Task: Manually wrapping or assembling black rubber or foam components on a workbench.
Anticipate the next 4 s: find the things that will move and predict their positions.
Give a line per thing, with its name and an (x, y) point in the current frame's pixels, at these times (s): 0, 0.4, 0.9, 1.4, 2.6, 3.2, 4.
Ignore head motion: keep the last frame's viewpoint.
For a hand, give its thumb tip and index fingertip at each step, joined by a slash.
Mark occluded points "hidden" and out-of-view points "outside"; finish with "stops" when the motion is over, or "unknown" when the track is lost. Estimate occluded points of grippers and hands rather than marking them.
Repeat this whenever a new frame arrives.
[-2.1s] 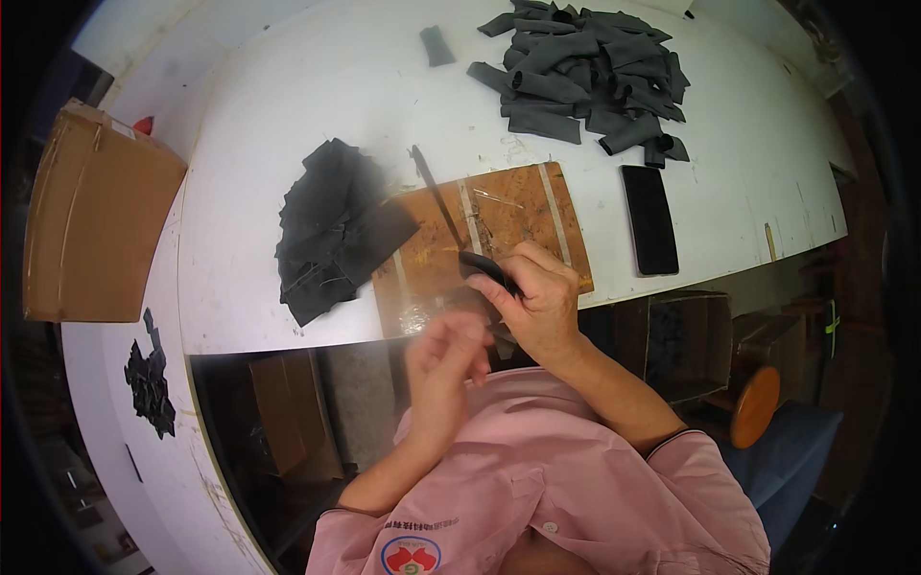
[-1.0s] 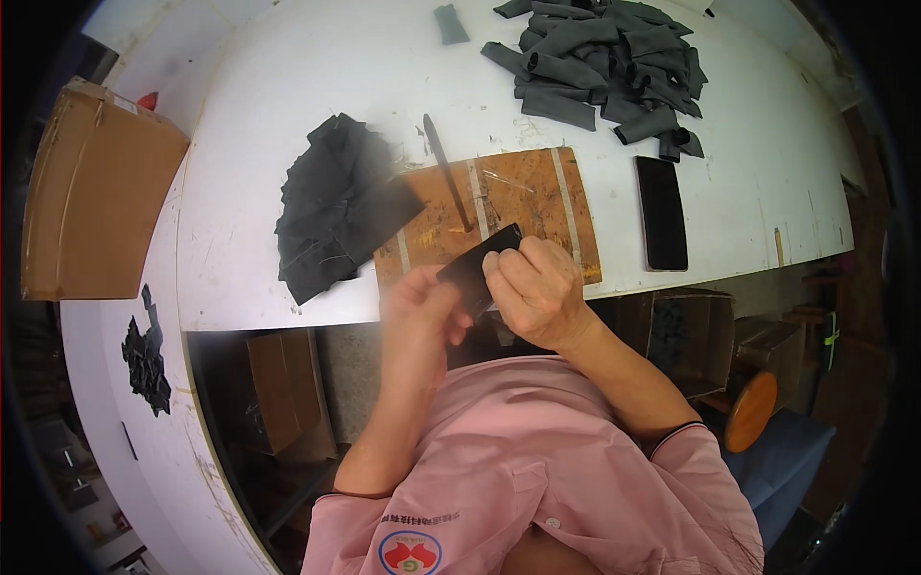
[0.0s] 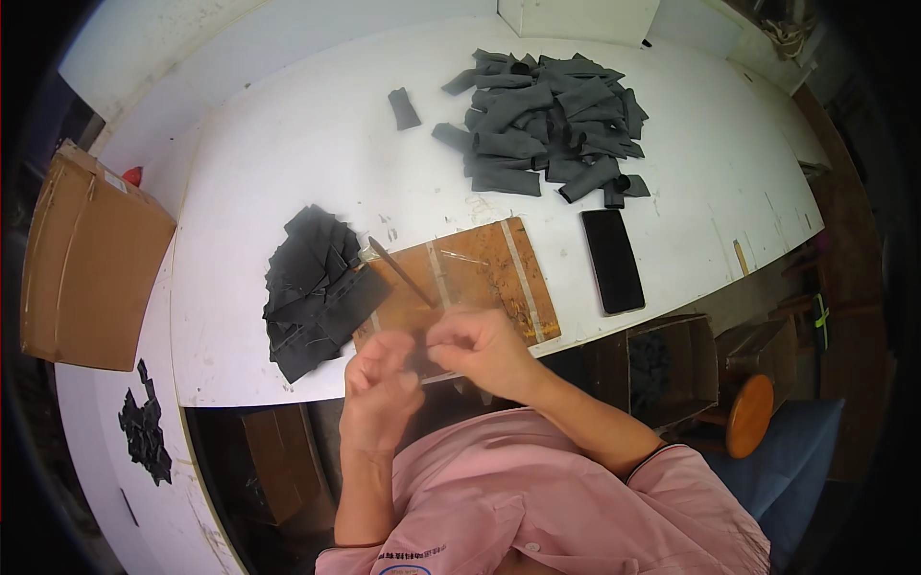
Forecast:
dark gray fabric sleeve: (423, 352) (413, 324) (416, 323) (370, 273) (412, 274) (366, 264) (411, 259)
left hand: (409, 367)/(399, 342) (393, 350)/(386, 336) (428, 352)/(409, 323) (347, 266)/(327, 258) (393, 285)/(396, 261) (348, 285)/(343, 286) (382, 250)/(383, 228)
right hand: (440, 349)/(437, 343) (418, 357)/(421, 364) (426, 333)/(434, 334) (367, 236)/(383, 251) (403, 257)/(415, 275) (411, 291)/(408, 252) (412, 290)/(417, 263)

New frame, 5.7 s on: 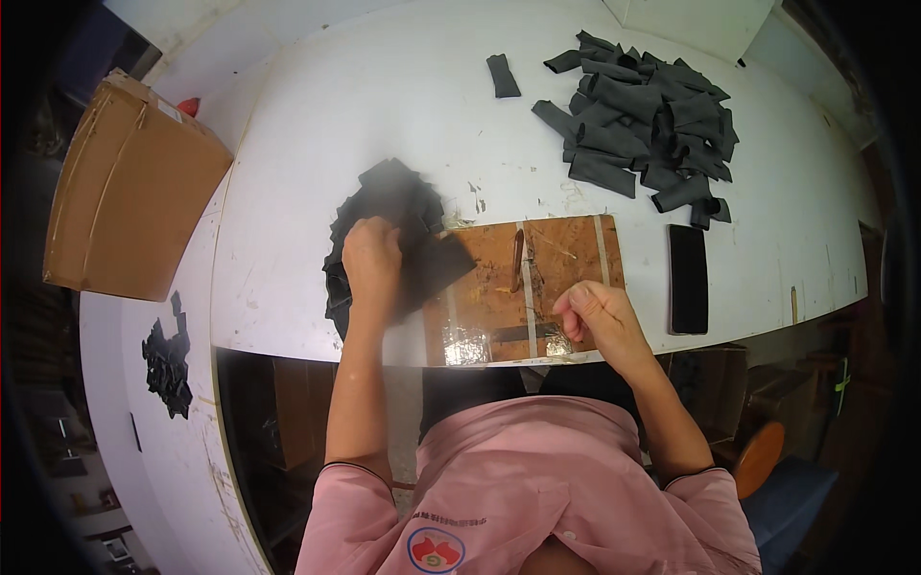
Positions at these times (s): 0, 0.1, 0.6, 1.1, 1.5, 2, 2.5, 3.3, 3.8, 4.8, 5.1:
dark gray fabric sleeve: hidden (397, 237) (432, 249) (532, 406) (541, 404) (532, 409) (527, 409) (515, 319) (522, 292) (496, 273) (515, 255)
left hand: (392, 232)/(384, 230) (379, 227)/(375, 232) (416, 272)/(414, 271) (494, 368)/(499, 365) (500, 368)/(509, 362) (498, 385)/(503, 375) (505, 394)/(507, 382) (500, 332)/(494, 320) (482, 323)/(482, 308) (444, 251)/(481, 199) (473, 241)/(500, 215)
right hand: (574, 288)/(561, 315) (554, 312)/(548, 331) (506, 359)/(516, 352) (527, 389)/(532, 376) (543, 376)/(550, 371) (539, 383)/(545, 376) (534, 392)/(542, 381) (526, 334)/(530, 323) (523, 325)/(522, 336) (523, 214)/(535, 241) (524, 228)/(529, 256)

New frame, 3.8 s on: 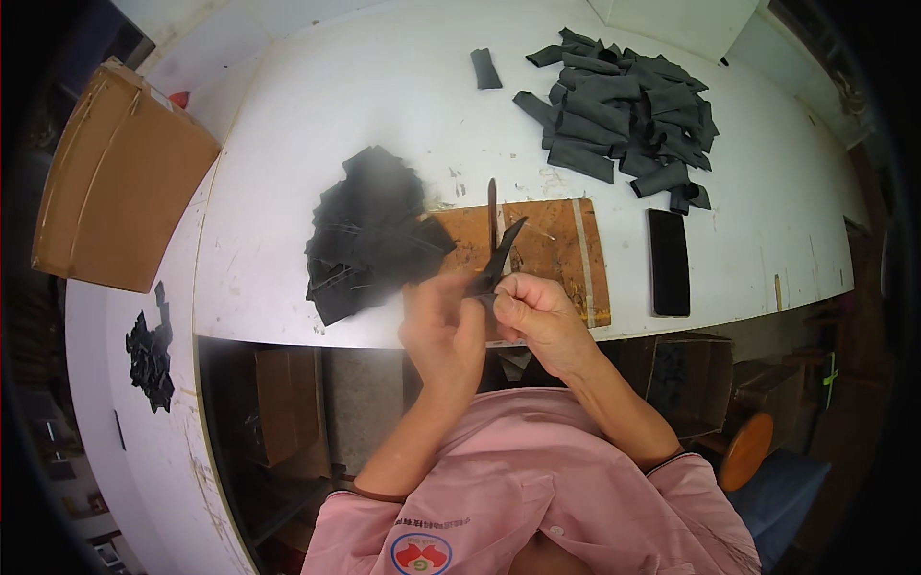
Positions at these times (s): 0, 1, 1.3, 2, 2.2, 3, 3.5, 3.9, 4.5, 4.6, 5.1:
dark gray fabric sleeve: (497, 262) (457, 229) (485, 231) (484, 230) (444, 220) (491, 228) (450, 229) (454, 236) (479, 158) (483, 146) (501, 95)
dark gray fabric sleeve: hidden hidden hidden hidden hidden hidden hidden hidden (407, 243) (419, 244) (469, 295)
left hand: (459, 300)/(459, 285) (415, 198)/(451, 153) (448, 212)/(474, 187) (484, 220)/(473, 190) (456, 232)/(456, 213) (516, 236)/(509, 222) (396, 194)/(415, 188) (418, 200)/(433, 203) (427, 271)/(424, 261) (427, 279)/(428, 269) (436, 336)/(425, 311)
right hand: (500, 298)/(499, 311) (491, 166)/(505, 199) (498, 200)/(503, 228) (504, 193)/(508, 205) (480, 237)/(507, 216) (487, 255)/(489, 238) (477, 252)/(496, 235) (473, 259)/(502, 251) (537, 247)/(519, 282) (511, 274)/(504, 305) (483, 293)/(477, 318)

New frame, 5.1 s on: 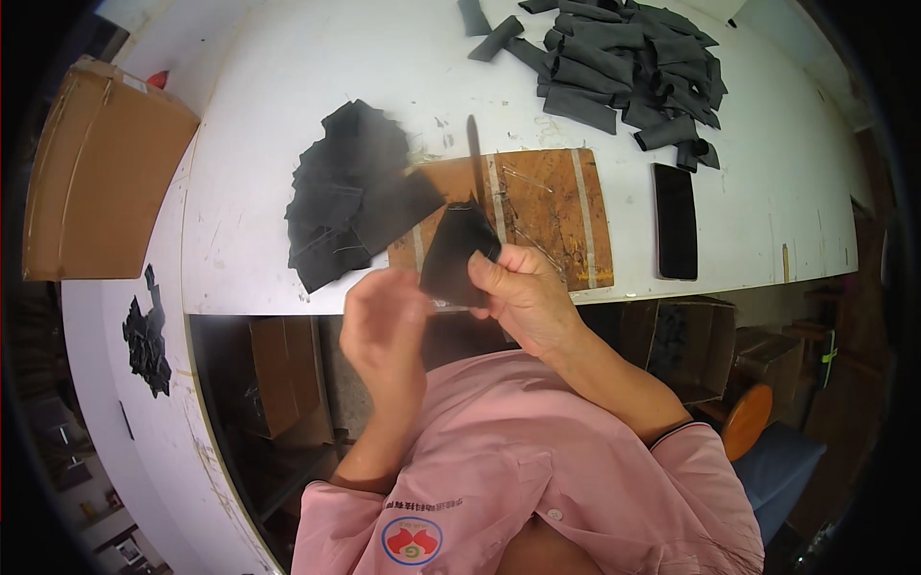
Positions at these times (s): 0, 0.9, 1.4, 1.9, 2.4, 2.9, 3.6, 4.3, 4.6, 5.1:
dark gray fabric sleeve: (459, 256) (459, 263) (456, 261) (453, 262) (423, 272) (435, 270) (452, 443) (486, 294) (488, 262) (470, 166)
left hand: (422, 303)/(410, 275) (416, 297)/(425, 286) (412, 298)/(421, 282) (419, 295)/(424, 283) (432, 301)/(426, 296) (434, 302)/(421, 273) (437, 457)/(473, 358) (485, 302)/(472, 266) (463, 252)/(451, 244) (428, 160)/(462, 121)
right hand: (474, 254)/(469, 281) (476, 256)/(466, 285) (472, 255)/(467, 285) (458, 269)/(457, 298) (452, 317)/(459, 294) (461, 289)/(455, 287) (459, 407)/(468, 394) (496, 287)/(507, 279) (497, 246)/(515, 236) (485, 139)/(492, 174)

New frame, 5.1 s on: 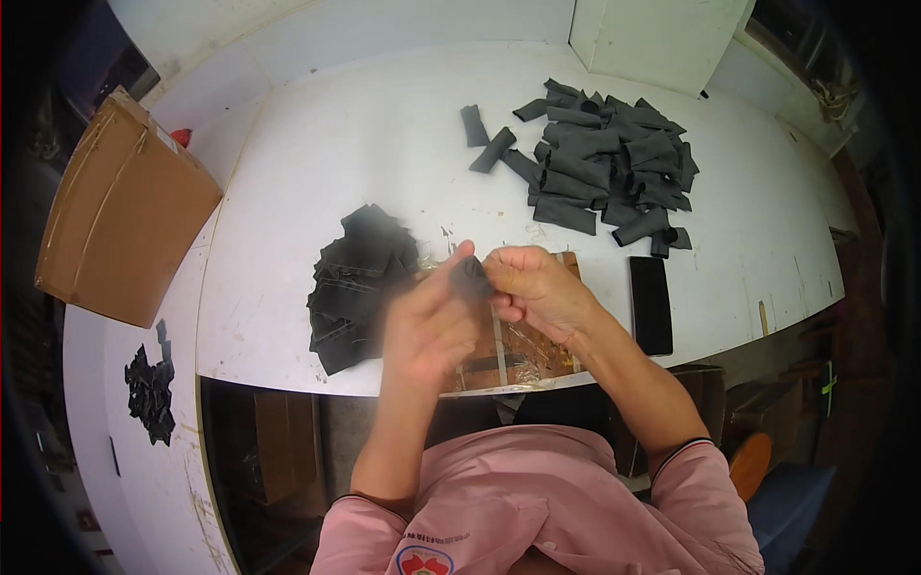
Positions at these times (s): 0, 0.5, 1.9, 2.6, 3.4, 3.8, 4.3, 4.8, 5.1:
dark gray fabric sleeve: (469, 279) (467, 281) (464, 278) (484, 274) (431, 287) (458, 291) (441, 297) (458, 289) (502, 288)
left hand: (437, 273)/(463, 241) (450, 285)/(452, 263) (465, 284)/(478, 268) (495, 286)/(498, 281) (395, 277)/(406, 261) (436, 281)/(443, 265) (416, 287)/(419, 279) (467, 293)/(459, 265) (485, 291)/(482, 278)
right hand: (481, 258)/(486, 285) (478, 263)/(482, 286) (466, 300)/(477, 286) (475, 304)/(478, 297) (468, 310)/(495, 298) (470, 317)/(500, 310) (465, 321)/(496, 313) (474, 313)/(493, 300) (475, 313)/(487, 304)

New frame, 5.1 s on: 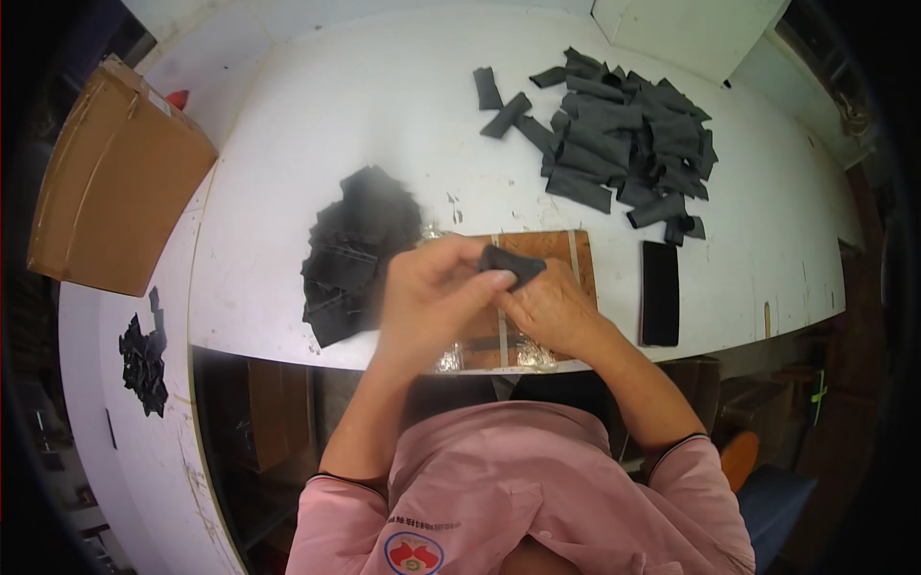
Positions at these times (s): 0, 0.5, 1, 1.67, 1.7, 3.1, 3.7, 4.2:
dark gray fabric sleeve: (511, 266) (619, 133) stops
dark gray fabric sleeve: hidden (424, 272) (491, 355) (514, 353) (513, 353) (480, 329) (506, 381) (471, 292)
left hand: (495, 274)/(492, 259) (434, 285)/(430, 278) (467, 340)/(474, 337) (477, 352)/(484, 348) (477, 352)/(483, 348) (466, 343)/(463, 328) (489, 368)/(488, 343) (401, 267)/(470, 196)
right hand: (481, 295)/(495, 284) (527, 283)/(520, 302) (482, 376)/(485, 343) (540, 345)/(537, 330) (539, 347)/(536, 331) (491, 335)/(490, 348) (509, 356)/(519, 351) (491, 216)/(504, 256)

